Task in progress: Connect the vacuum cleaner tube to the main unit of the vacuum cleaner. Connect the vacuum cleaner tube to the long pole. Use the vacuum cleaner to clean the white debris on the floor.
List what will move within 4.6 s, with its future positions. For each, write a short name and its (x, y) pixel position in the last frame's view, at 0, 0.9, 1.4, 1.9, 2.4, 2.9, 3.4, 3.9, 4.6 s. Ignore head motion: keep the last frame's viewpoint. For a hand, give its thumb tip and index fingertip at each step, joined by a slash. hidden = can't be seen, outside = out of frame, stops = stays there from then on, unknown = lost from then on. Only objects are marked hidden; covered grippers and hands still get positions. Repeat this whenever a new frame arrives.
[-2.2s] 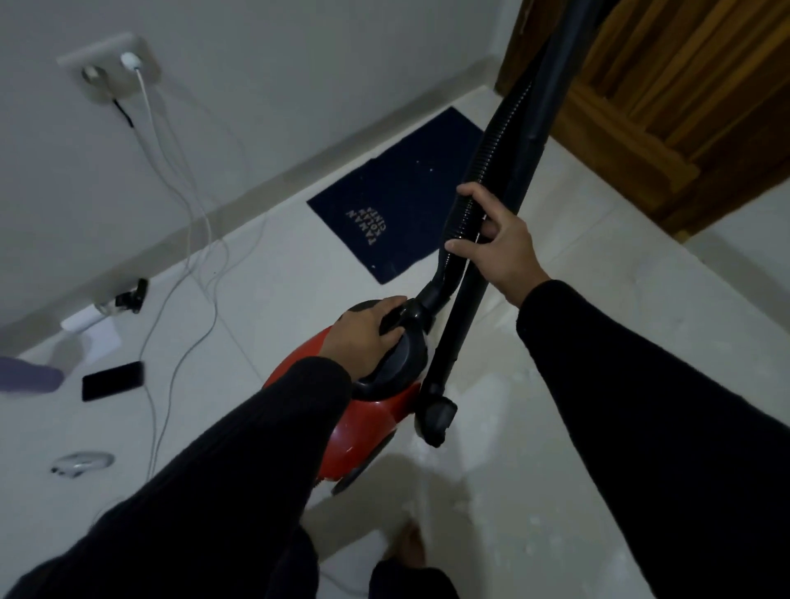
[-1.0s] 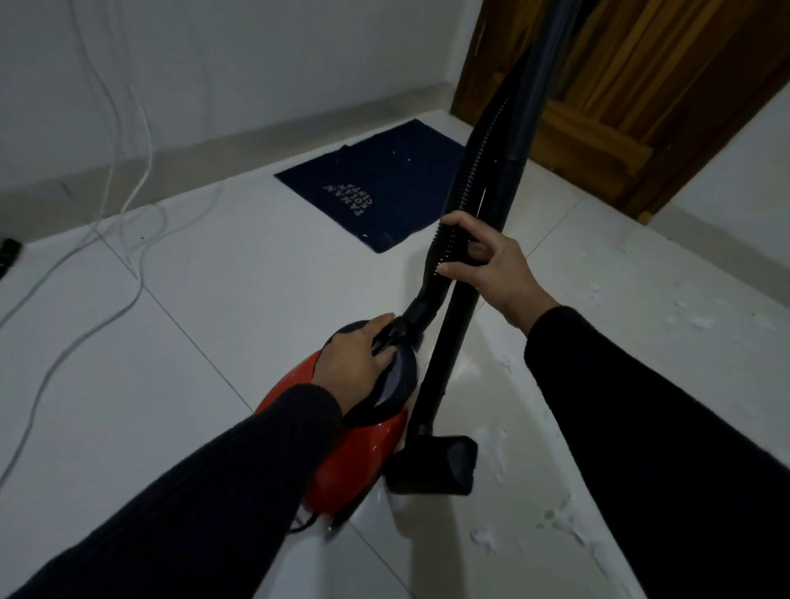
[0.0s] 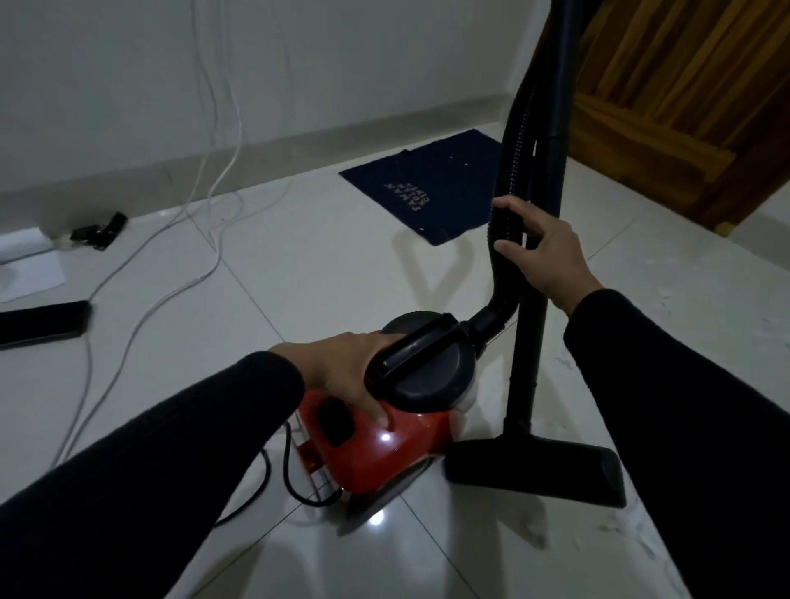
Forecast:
red and black vacuum cleaner body: (383, 426) (329, 402) stops
black vacuum wand with hose and floor nozzle: (543, 198) (525, 194) (538, 161) (520, 124) (456, 136) (282, 238) (314, 310) (487, 340) (697, 199)
left hand: (384, 427)/(417, 346) (329, 409)/(389, 345) (502, 82)/(562, 55) (495, 106)/(498, 89) (411, 29)/(386, 106) (190, 98)/(237, 176) (113, 271)/(244, 258) (534, 347)/(488, 277) outside/(730, 155)
right hand: (497, 247)/(491, 201) (482, 253)/(473, 207) (497, 250)/(496, 201) (568, 161)/(573, 183) (508, 149)/(554, 196) (328, 256)/(402, 303) (326, 310)/(394, 348) (482, 313)/(517, 336) (665, 213)/(651, 237)

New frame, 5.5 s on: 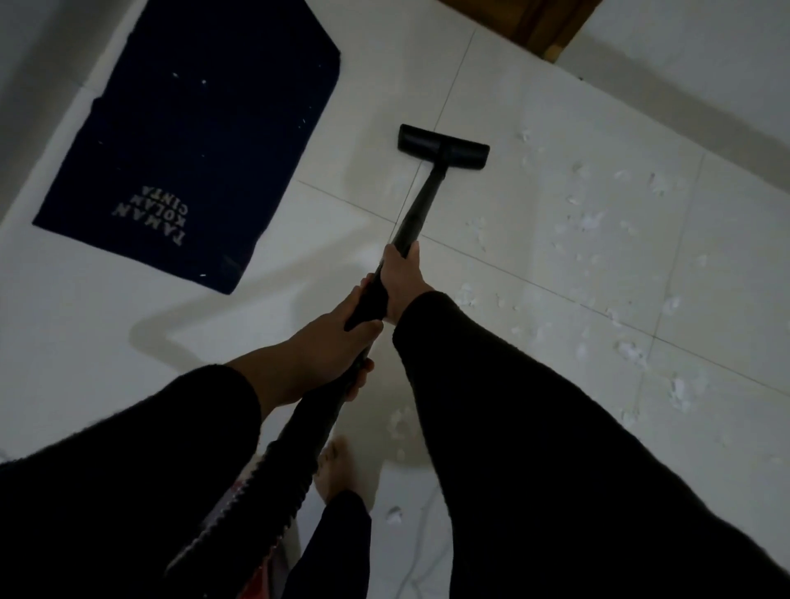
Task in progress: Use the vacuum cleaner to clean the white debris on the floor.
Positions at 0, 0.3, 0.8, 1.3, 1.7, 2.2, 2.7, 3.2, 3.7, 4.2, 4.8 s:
black vacuum wand with hose and floor nozzle: (386, 269) (426, 200) (514, 120) (534, 157) (500, 208) (469, 271) (459, 281) (468, 336) (484, 433) (447, 562) outside
left hand: (382, 320)/(379, 275) (429, 228)/(421, 201) (527, 129)/(524, 112) (553, 165)/(546, 147) (514, 227)/(509, 203) (471, 304)/(475, 276) (470, 307)/(478, 298) (487, 393)/(467, 336) (513, 540)/(487, 457) outside outside
right hand: (385, 255)/(398, 242) (424, 185)/(434, 178) (507, 109)/(514, 106) (525, 143)/(535, 142) (495, 193)/(506, 190) (468, 246)/(491, 228) (467, 253)/(481, 247) (458, 307)/(472, 290) (468, 392)/(484, 362) (434, 502)/(457, 452) outside/(406, 545)

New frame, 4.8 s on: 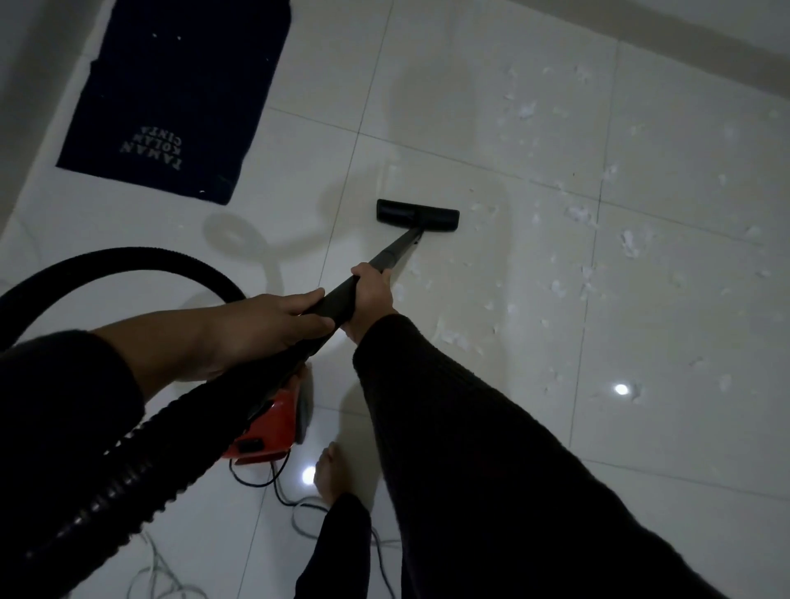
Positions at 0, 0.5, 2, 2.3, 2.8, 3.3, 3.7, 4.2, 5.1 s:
black vacuum wand with hose and floor nozzle: (348, 293) (333, 398) outside outside outside outside (463, 523) (464, 374) (521, 199)
left hand: (336, 317)/(336, 284) (317, 463)/(321, 401) outside outside outside outside outside/(478, 551) (482, 429)/(481, 374) (544, 212)/(530, 179)
right hand: (348, 275)/(375, 265) (333, 365)/(368, 345) outside/(301, 587) outside outside (435, 560)/(448, 517) (455, 481)/(464, 450) (457, 352)/(468, 332) (510, 195)/(514, 190)

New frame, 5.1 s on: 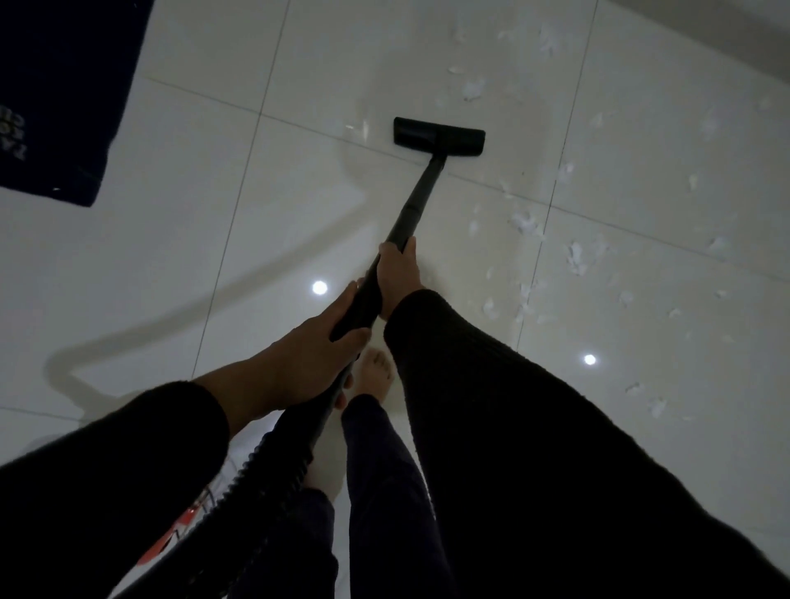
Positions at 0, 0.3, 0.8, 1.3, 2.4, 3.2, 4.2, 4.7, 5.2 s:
black vacuum wand with hose and floor nozzle: (379, 272) (398, 215) (405, 107) (432, 39) outside outside (499, 161) (513, 285) (528, 366)
left hand: (373, 324)/(369, 264) (391, 246)/(386, 198) (395, 120)/(394, 81) (428, 36)/(418, 13) outside outside (523, 155)/(505, 129) (550, 327)/(541, 286) (567, 427)/(554, 379)
right hand: (380, 254)/(398, 236) (400, 198)/(422, 188) (412, 105)/(435, 99) (435, 33)/(457, 34) outside (525, 3)/(543, 14) (495, 154)/(507, 156) (506, 259)/(519, 249) (523, 330)/(538, 315)

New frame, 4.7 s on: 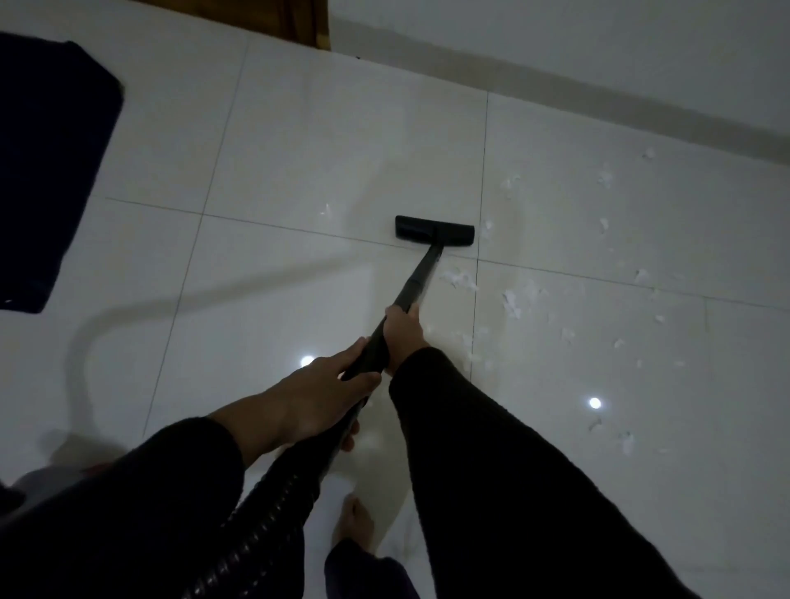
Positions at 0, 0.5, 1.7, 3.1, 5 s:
black vacuum wand with hose and floor nozzle: (383, 336) (407, 412) (350, 464) outside outside
left hand: (381, 370)/(384, 334) (412, 466)/(411, 420) (336, 541)/(346, 488) outside outside
right hand: (387, 313)/(409, 302) (412, 377)/(435, 361) (363, 423)/(389, 402) outside unknown

